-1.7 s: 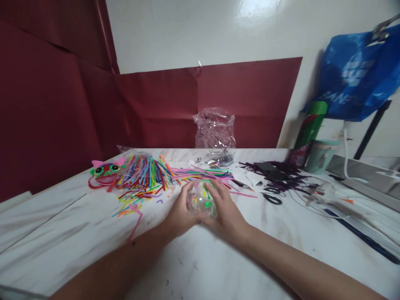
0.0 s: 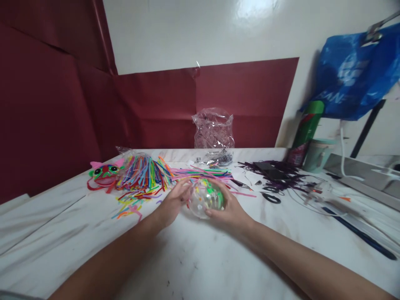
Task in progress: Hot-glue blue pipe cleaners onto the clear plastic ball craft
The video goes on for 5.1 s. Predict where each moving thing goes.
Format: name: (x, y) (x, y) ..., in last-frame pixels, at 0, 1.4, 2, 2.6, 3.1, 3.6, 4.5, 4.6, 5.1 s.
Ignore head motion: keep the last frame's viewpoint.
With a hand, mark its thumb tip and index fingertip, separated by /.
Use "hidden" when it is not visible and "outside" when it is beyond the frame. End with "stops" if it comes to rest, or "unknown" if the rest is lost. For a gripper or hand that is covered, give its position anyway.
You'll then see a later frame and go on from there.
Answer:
clear plastic ball with green decorations: (206, 198) (199, 197) (200, 199) (201, 196) (202, 206) (202, 203) (201, 203) (202, 206) (200, 198)
left hand: (191, 192)/(194, 181) (203, 217)/(192, 179) (199, 206)/(195, 182) (204, 217)/(194, 180) (206, 228)/(201, 187) (199, 206)/(198, 186) (203, 222)/(195, 184) (204, 232)/(199, 185) (203, 220)/(191, 180)
right hand: (203, 212)/(206, 182) (210, 217)/(207, 176) (207, 217)/(206, 178) (203, 218)/(208, 175) (200, 225)/(200, 187) (202, 217)/(206, 185) (202, 220)/(205, 187) (201, 224)/(203, 187) (202, 220)/(207, 179)

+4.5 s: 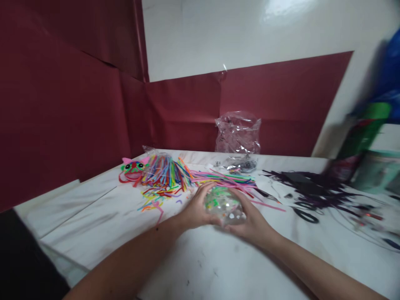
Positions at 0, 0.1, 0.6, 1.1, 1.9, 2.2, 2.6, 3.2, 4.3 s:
left hand: (227, 226)/(218, 186) (227, 237)/(222, 188) (226, 225)/(214, 182) (227, 227)/(220, 184) (226, 227)/(222, 188) (225, 225)/(220, 186) (226, 224)/(218, 185) (226, 221)/(215, 182) (223, 214)/(219, 186)
right hand: (224, 224)/(228, 191) (224, 228)/(227, 191) (226, 224)/(231, 183) (224, 224)/(232, 183) (226, 224)/(227, 187) (224, 222)/(232, 185) (223, 224)/(232, 183) (223, 224)/(235, 180) (224, 226)/(228, 188)

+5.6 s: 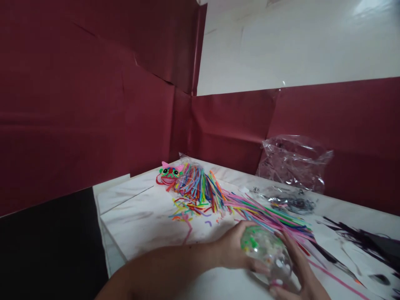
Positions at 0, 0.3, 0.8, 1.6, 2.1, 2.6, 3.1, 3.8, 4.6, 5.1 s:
clear plastic ball with green decorations: (267, 255) (263, 249) (257, 231) (268, 251) (268, 252) (270, 247) (263, 245) (270, 249) (286, 277) outside
left hand: (273, 289)/(259, 228) (270, 278)/(260, 225) (260, 237)/(252, 213) (267, 287)/(263, 226) (267, 281)/(263, 227) (274, 277)/(256, 219) (271, 273)/(261, 223) (267, 277)/(263, 225) unknown
right hand: (268, 278)/(279, 237) (265, 276)/(275, 233) (287, 243)/(274, 234) (270, 277)/(272, 232) (275, 281)/(275, 229) (275, 276)/(280, 228) (261, 278)/(277, 229) (264, 280)/(278, 229) (269, 266)/(276, 279) (303, 244)/(305, 258)

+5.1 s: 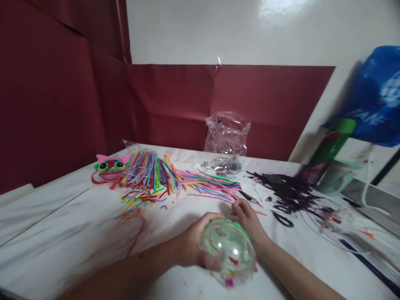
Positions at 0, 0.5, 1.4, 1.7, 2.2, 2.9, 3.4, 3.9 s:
clear plastic ball with green decorations: (229, 251) (222, 248) (223, 242) (220, 237) (218, 239) (213, 222) (206, 214) (209, 215)
small bunch of long pink, blue and green pipe cleaners: (211, 184) (202, 183) (203, 177) (203, 176) (211, 176) (208, 183) (215, 187) (215, 187)
left hand: (217, 272)/(224, 220) (216, 280)/(223, 221) (218, 274)/(218, 217) (217, 274)/(216, 217) (218, 269)/(216, 215) (215, 246)/(207, 204) (211, 240)/(199, 197) (211, 243)/(201, 197)
right hand: (232, 201)/(234, 210) (214, 186)/(218, 183) unknown

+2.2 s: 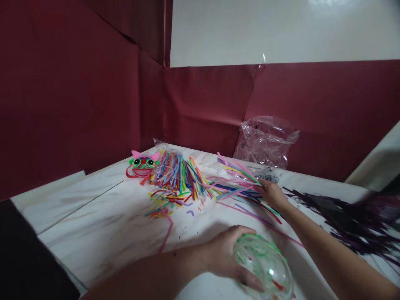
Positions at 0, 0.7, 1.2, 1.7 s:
clear plastic ball with green decorations: (264, 266) (254, 242) (242, 229) (246, 232)
small bunch of long pink, blue and green pipe cleaners: (244, 185) (240, 192) (251, 199) (251, 199)
left hand: outside/(255, 233) (263, 275)/(243, 218) (253, 263)/(233, 208) (254, 268)/(235, 208)
right hand: (254, 187)/(252, 186) (242, 195)/(241, 185) (247, 250)/(238, 209) (245, 247)/(240, 211)

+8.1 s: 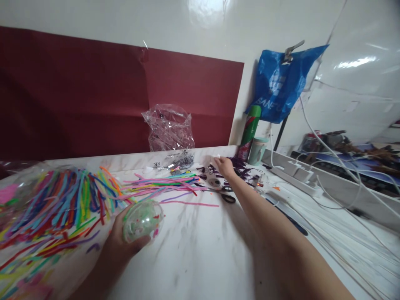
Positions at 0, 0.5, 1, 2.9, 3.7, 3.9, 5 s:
clear plastic ball with green decorations: (143, 221) (142, 221) (141, 221) (175, 285) (158, 280) (108, 218) (88, 205)
white paper piece: (211, 163) (199, 154) (200, 158) stops
clear plastic half shell: (212, 178) (212, 178) (213, 181) hidden (204, 193) stops
right hand: (211, 164)/(213, 161) (205, 164)/(205, 161) (211, 185)/(211, 181) (193, 196)/(198, 199) (115, 219)/(116, 222) (145, 222)/(146, 223) (152, 255)/(164, 221)

